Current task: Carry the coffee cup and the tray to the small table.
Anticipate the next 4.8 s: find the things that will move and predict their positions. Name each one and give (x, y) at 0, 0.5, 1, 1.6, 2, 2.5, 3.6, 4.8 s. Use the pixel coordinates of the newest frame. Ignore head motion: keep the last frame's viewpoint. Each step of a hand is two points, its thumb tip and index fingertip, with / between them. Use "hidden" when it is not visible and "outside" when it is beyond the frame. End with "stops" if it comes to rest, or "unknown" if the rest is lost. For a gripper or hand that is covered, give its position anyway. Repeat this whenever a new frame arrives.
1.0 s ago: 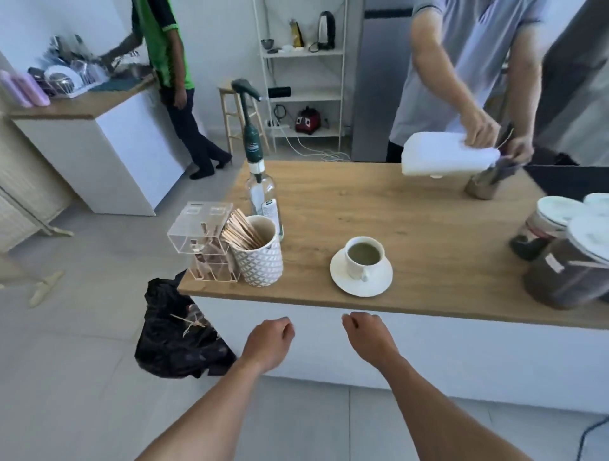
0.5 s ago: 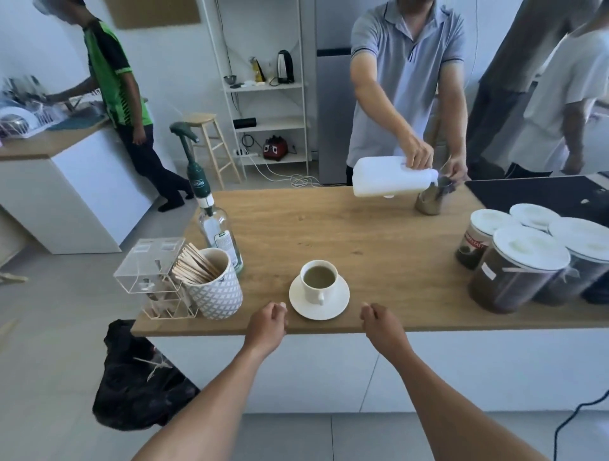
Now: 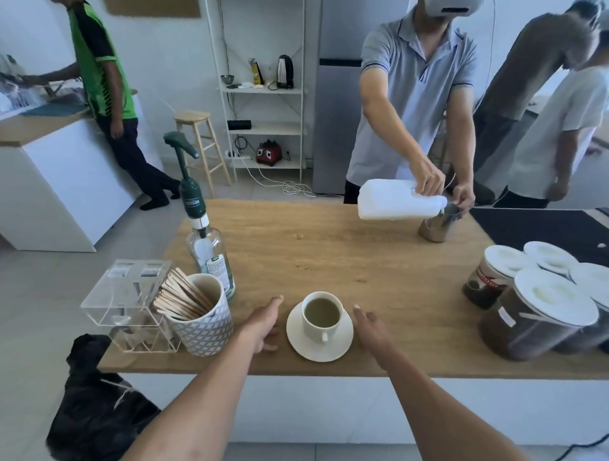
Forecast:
white coffee cup with saucer: (321, 324) (321, 324) (320, 324) (333, 327) (382, 343) (470, 392) outside hidden
left hand: (282, 297)/(276, 309) (296, 292)/(299, 312) (306, 295)/(303, 313) (320, 295)/(316, 314) (369, 307)/(364, 328) (466, 346)/(448, 368) outside unknown
right hand: (357, 306)/(354, 331) (341, 294)/(335, 312) (335, 293)/(335, 320) (353, 300)/(350, 324) (409, 316)/(400, 342) (515, 371)/(491, 397) outside unknown

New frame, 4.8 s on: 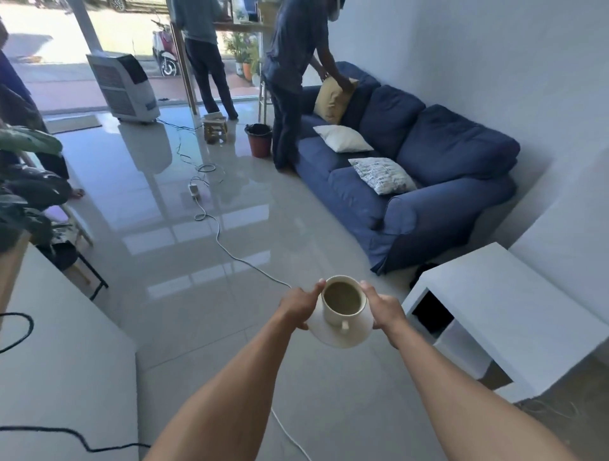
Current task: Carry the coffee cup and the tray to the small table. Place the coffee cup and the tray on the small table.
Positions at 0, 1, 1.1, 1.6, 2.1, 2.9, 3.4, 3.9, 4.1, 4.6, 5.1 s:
white coffee cup with saucer: (342, 311) (418, 271) (432, 271) (488, 258) (512, 251) (551, 240) (581, 246) (571, 256) (566, 261) (550, 276) (528, 284)
left hand: (326, 276)/(316, 305) (412, 241)/(398, 264) (427, 242)/(413, 263) (487, 230)/(470, 250) (512, 228)/(492, 241) (554, 220)/(532, 233) (581, 225)/(564, 238) (572, 236)/(556, 249) (567, 242)/(548, 255) (547, 261)/(531, 270) (523, 274)/(514, 279)
right hand: (360, 281)/(358, 310) (447, 253)/(436, 278) (462, 254)/(452, 278) (522, 247)/(517, 269) (546, 240)/(531, 263) (584, 234)/(571, 250) outside/(596, 262) (600, 252)/(581, 271) (592, 259)/(575, 277) (570, 276)/(564, 289) (544, 288)/(542, 292)

